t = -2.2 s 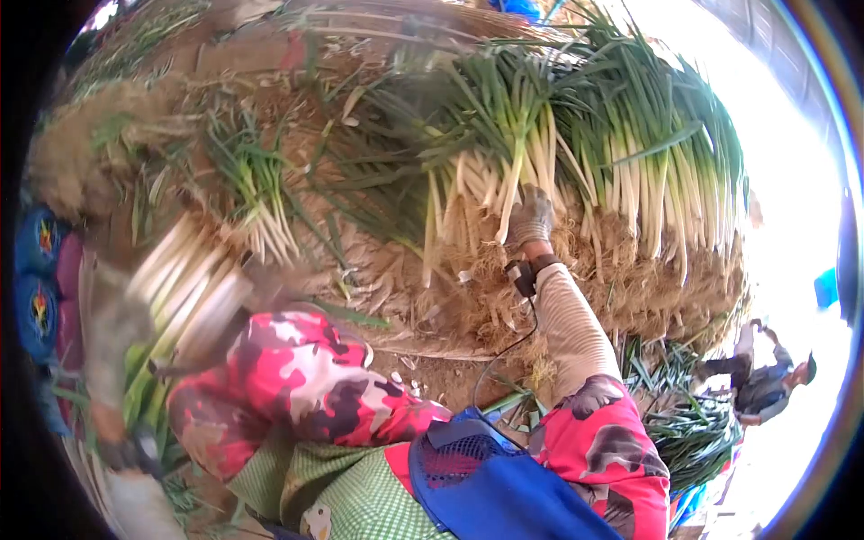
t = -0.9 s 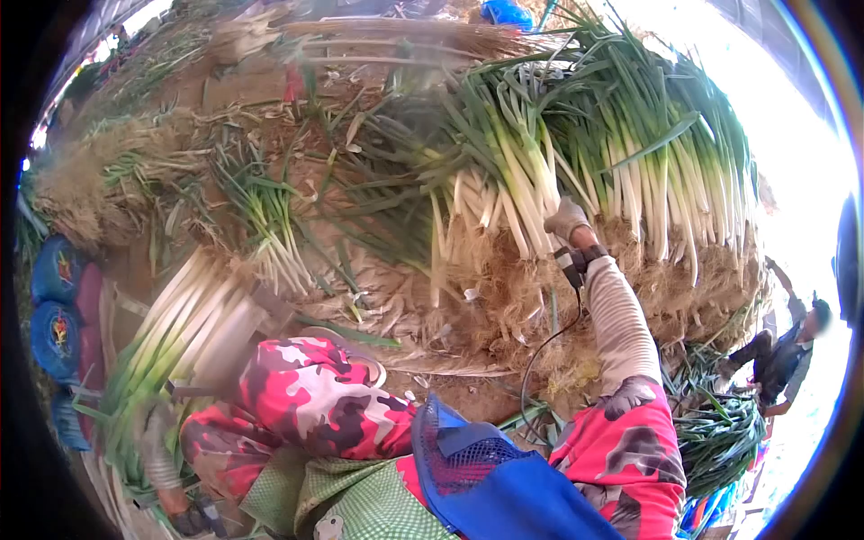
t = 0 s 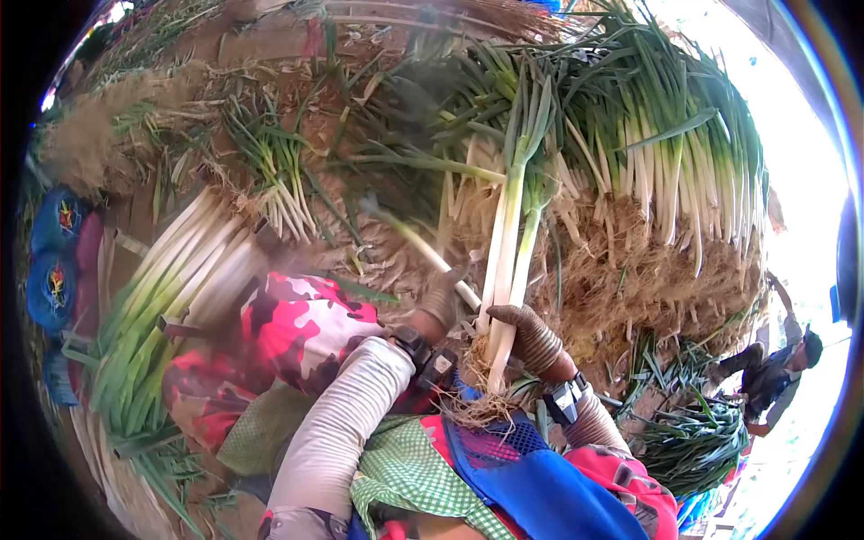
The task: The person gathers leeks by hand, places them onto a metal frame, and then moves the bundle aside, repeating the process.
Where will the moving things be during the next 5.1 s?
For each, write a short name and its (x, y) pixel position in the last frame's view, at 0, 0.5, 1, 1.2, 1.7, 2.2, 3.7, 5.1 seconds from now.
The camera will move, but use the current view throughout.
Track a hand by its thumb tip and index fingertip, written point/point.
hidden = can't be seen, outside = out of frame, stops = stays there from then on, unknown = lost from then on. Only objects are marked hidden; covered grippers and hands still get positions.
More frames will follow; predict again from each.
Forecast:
bunch of leeks: (517, 209) (498, 220) (483, 216) (468, 224) (155, 130) (143, 314) (126, 315) (118, 310)
left hand: (465, 269)/(466, 271) (481, 305)/(489, 305) (486, 334)/(476, 306) (470, 360)/(452, 319) (170, 367)/(156, 314) (154, 338)/(147, 337) (112, 416)/(104, 411) (67, 398)/(71, 390)
right hand: (497, 308)/(483, 307) (485, 319)/(481, 311) (490, 264)/(483, 252) (497, 247)/(463, 215) (147, 210)/(162, 107) (177, 280)/(154, 257) (190, 253)/(189, 224) (190, 250)/(190, 223)

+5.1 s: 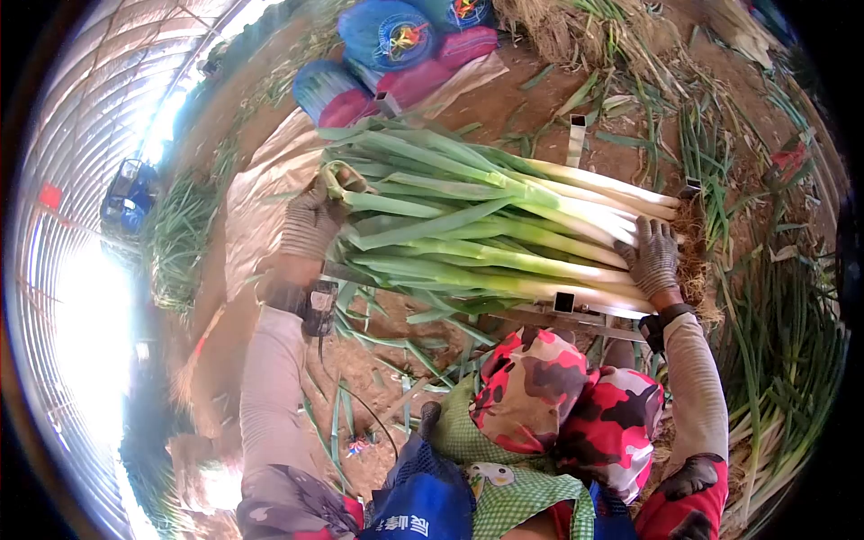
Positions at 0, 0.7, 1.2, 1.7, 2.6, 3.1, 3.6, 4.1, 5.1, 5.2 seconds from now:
bunch of leeks: (513, 197) (518, 200) (549, 207) hidden hidden hidden hidden hidden hidden hidden
bunch of leeks: hidden hidden hidden hidden hidden hidden hidden hidden (489, 134) (531, 173)
left hand: (321, 171)/(338, 166) (237, 199)/(236, 193) (516, 174)/(509, 148) (483, 198)/(486, 173) (484, 188)/(478, 163) (472, 191)/(474, 164) (483, 191)/(476, 166) (695, 443)/(717, 400) (321, 148)/(343, 129) (413, 208)/(420, 202)

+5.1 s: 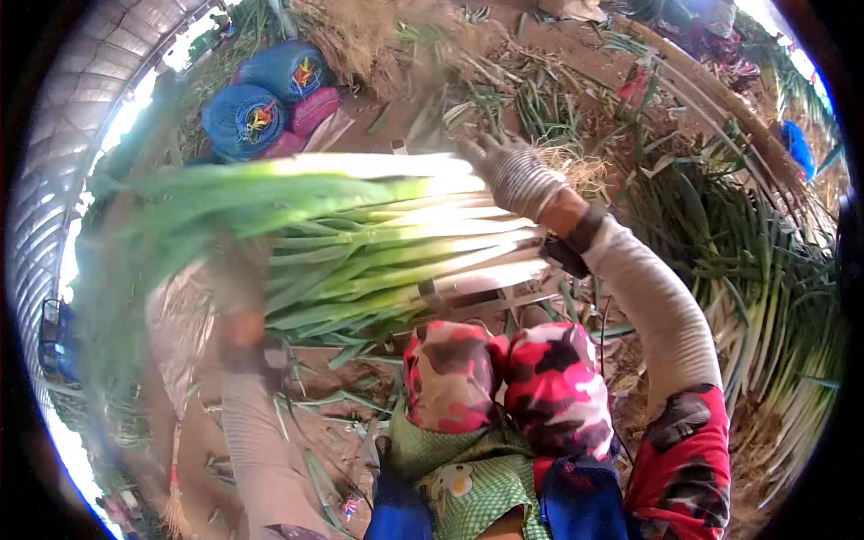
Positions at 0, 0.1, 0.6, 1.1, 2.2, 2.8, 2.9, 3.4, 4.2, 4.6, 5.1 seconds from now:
bunch of leeks: (304, 175) (361, 196) (392, 192) (360, 205) hidden hidden hidden hidden hidden hidden hidden
left hand: (206, 219)/(218, 206) (282, 252)/(288, 249) (366, 201)/(352, 185) (375, 211)/(359, 202) (265, 209)/(265, 206) (329, 184)/(321, 167) (376, 195)/(360, 189) (356, 218)/(351, 211) (341, 212)/(333, 200) (331, 209)/(330, 195) (344, 216)/(350, 199)
right hand: (482, 164)/(460, 138) (483, 188)/(464, 169) (486, 202)/(480, 180) (452, 220)/(458, 183) (456, 213)/(460, 186) (458, 215)/(464, 189) (458, 215)/(465, 190) (468, 220)/(466, 194) (745, 346)/(758, 347) (710, 343)/(714, 336) (732, 339)/(741, 329)

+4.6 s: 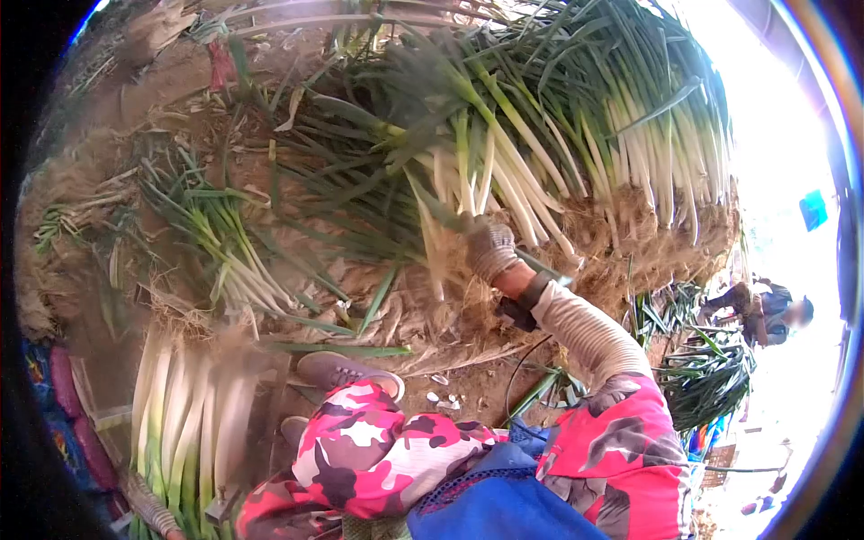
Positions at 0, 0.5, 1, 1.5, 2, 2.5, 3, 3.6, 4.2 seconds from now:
thin leek: hidden hidden (504, 93) (245, 191) hidden hidden hidden hidden hidden
bunch of leeks: (497, 108) (497, 108) (494, 112) (492, 114) (490, 117) (487, 109) (493, 112) (251, 161) (124, 469)
left hand: (135, 480)/(123, 470) (141, 486)/(129, 468) (148, 494)/(135, 484) (140, 479)/(124, 466) (138, 483)/(125, 472) (140, 484)/(130, 476) (146, 490)/(141, 485) (144, 478)/(140, 475) (147, 487)/(138, 481)
right hand: (469, 230)/(467, 219) (491, 202)/(493, 181) (528, 139)/(527, 141) (285, 271)/(278, 252) (519, 169)/(522, 156) (527, 174)/(534, 155) (535, 180)/(542, 167) (308, 203)/(302, 174) (151, 396)/(133, 389)

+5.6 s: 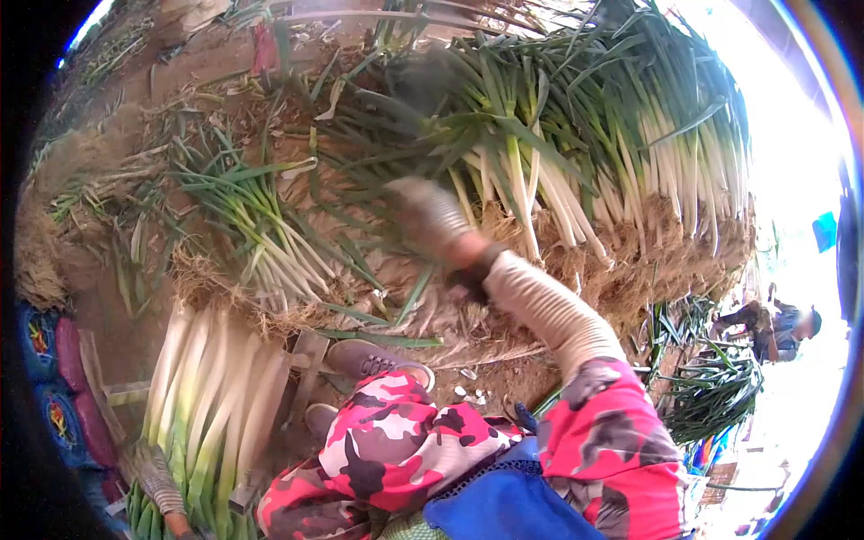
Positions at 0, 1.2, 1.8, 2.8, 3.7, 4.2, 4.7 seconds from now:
pair of slender leeks: hidden (476, 145) (398, 241) stops
bunch of leeks: (537, 165) (537, 165) (520, 153) (572, 182) hidden hidden (115, 434)
left hand: (153, 451)/(139, 441) (150, 460)/(137, 450) (150, 454)/(140, 443) (175, 469)/(153, 454) outside/(467, 518) unknown
right hand: (393, 212)/(380, 193) (476, 231)/(493, 193) (507, 212)/(514, 196) (560, 245)/(550, 242) (645, 482)/(642, 459) (158, 472)/(114, 456) (176, 314)/(160, 311)

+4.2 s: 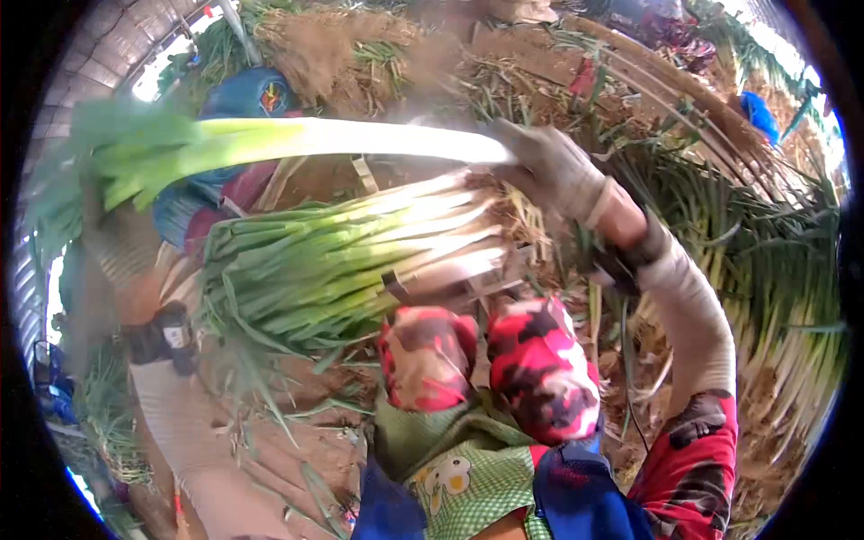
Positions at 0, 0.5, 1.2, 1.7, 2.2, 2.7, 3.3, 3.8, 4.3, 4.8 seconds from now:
pair of slender leeks: (598, 268) (598, 268) (598, 268) (598, 268) (598, 268) (599, 267) (600, 267) (608, 254) (607, 238) (604, 266)
bunch of leeks: (277, 138) (352, 180) (379, 186) hidden hidden hidden hidden hidden hidden hidden
thin leek: hidden hidden hidden (700, 259) (691, 300) (626, 166) hidden hidden hidden hidden
left hand: (112, 181)/(117, 158) (312, 191)/(308, 173) (325, 208)/(325, 198) (317, 201)/(313, 190) (382, 261)/(374, 230) (410, 253)/(399, 225) stops
right hand: (500, 166)/(491, 139) (450, 173)/(438, 163) (441, 180)/(431, 169) (674, 283)/(679, 272) (655, 350)/(660, 350) (603, 201)/(611, 191) (595, 322)/(608, 319) (605, 323)/(604, 320) (602, 310)/(596, 301) (592, 344)/(601, 339)

